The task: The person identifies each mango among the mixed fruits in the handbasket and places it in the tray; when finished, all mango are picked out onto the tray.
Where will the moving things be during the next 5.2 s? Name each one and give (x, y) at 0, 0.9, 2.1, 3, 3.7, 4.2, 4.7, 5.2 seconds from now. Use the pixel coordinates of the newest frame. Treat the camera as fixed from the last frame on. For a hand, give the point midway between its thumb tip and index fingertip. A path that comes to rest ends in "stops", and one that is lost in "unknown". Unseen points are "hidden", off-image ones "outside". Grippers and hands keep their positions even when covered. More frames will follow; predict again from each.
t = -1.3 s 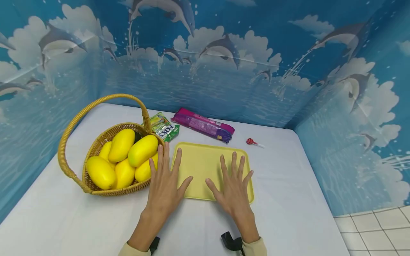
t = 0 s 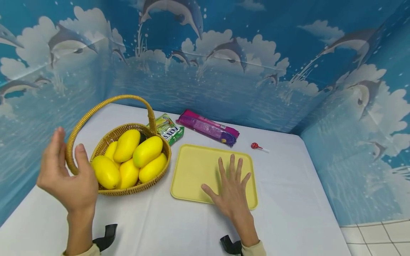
yellow mango with greenish tip: (147, 151) (147, 151) (147, 152) (148, 147) (168, 143) (181, 141) (190, 147) (194, 150)
right hand: (218, 172) (198, 157) (155, 144) (158, 142) (180, 140) (191, 141) (200, 146) (203, 148)

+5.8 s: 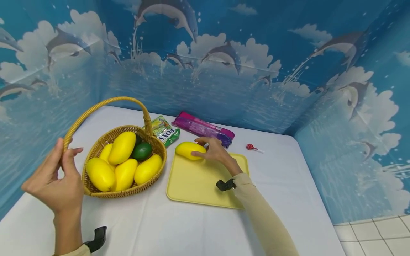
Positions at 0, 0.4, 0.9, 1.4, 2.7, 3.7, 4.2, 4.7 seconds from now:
right hand: (199, 147) (199, 148) (199, 147) (196, 138) (141, 135) (132, 142) (134, 143) (139, 147)

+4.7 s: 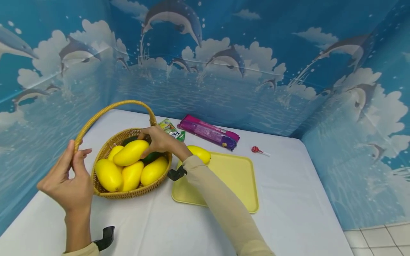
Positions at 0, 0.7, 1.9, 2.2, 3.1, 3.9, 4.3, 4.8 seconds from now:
yellow mango: (131, 153) (142, 151) (188, 159) (194, 165) (195, 173) stops
right hand: (145, 149) (155, 147) (202, 162) (207, 166) (206, 175) stops

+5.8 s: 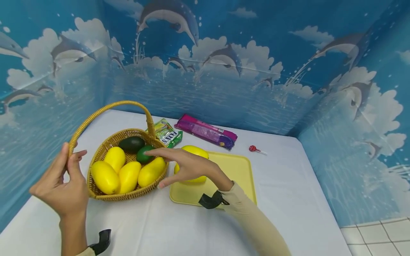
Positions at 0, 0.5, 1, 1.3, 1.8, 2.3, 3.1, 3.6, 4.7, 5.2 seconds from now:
yellow mango: (105, 177) (105, 177) (105, 177) (105, 177) (106, 178) (106, 177) (104, 178) (109, 180) (148, 184) (167, 189)
right hand: (160, 170) (135, 167) (117, 172) (112, 172) (112, 174) (111, 173) (116, 175) (122, 177) (164, 185) (179, 190)

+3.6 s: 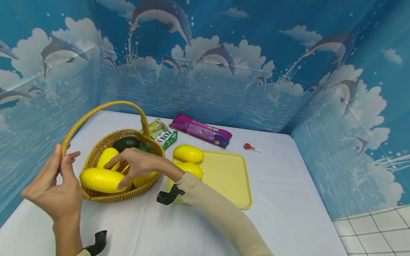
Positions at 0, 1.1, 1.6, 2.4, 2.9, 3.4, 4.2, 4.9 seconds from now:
yellow mango: (104, 181) (144, 183) (163, 187) (183, 190) stops
right hand: (117, 178) (159, 184) (175, 189) (194, 193) (196, 193) (198, 192) (186, 170) (136, 147)

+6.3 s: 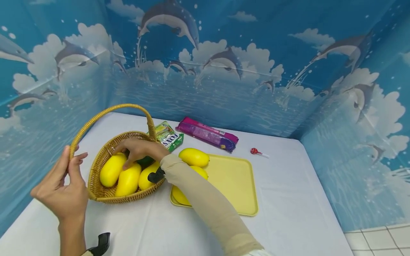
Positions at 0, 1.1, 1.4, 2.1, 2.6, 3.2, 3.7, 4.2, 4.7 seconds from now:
yellow mango: (113, 169) (113, 170) (115, 166) (125, 167) (146, 166) (178, 162) (207, 163) (225, 165) (230, 165)
right hand: (123, 161) (122, 164) (122, 161) (132, 160) (157, 158) (192, 155) (221, 157) (238, 159) (244, 160)

